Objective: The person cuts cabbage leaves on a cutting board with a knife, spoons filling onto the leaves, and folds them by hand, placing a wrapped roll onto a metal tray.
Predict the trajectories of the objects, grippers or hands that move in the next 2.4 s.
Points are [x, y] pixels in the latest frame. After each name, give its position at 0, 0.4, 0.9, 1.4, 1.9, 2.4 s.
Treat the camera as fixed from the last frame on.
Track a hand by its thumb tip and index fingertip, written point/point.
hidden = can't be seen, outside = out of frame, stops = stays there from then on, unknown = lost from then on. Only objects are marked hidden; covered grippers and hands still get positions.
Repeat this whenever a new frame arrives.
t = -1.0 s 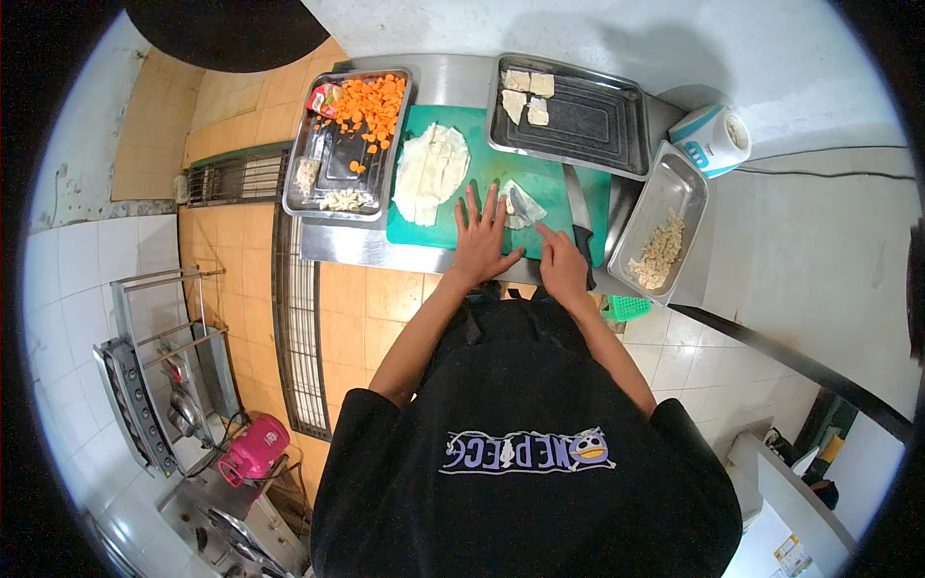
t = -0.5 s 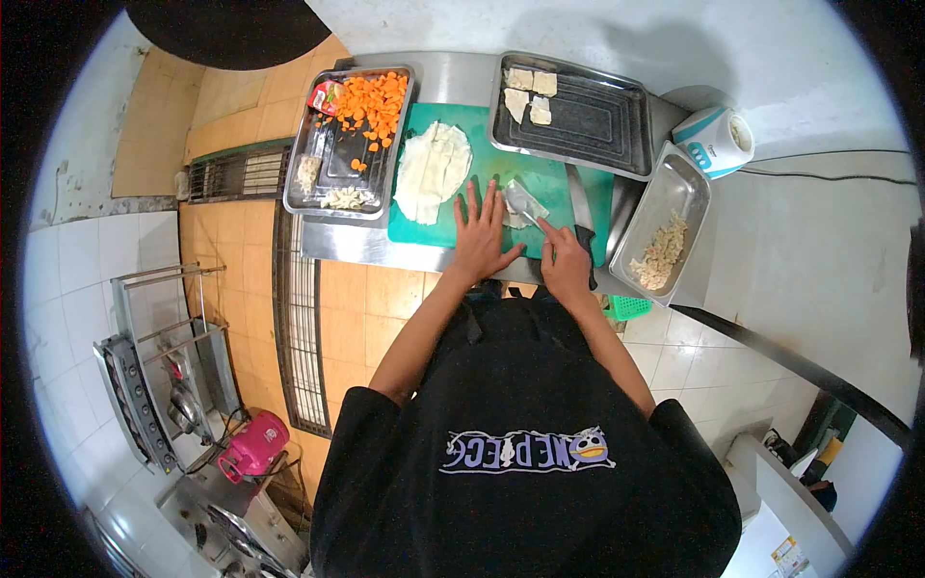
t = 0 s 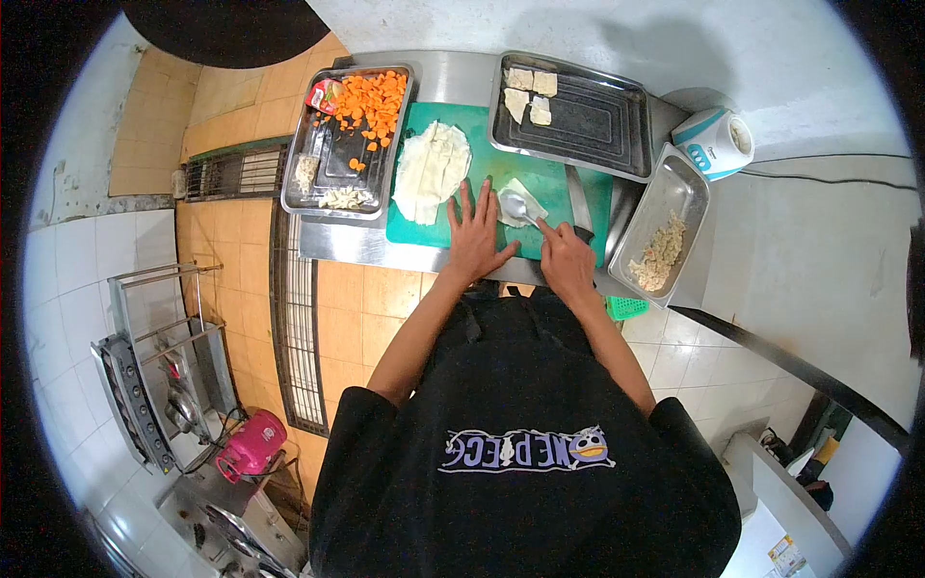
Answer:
metal spoon: [528, 215] [532, 213] [531, 216] [545, 213] [553, 213] [557, 212]
right hand: [548, 240]/[540, 220] [549, 237]/[544, 217] [554, 246]/[543, 224] [562, 241]/[558, 221] [567, 238]/[564, 223] [570, 237]/[566, 222]

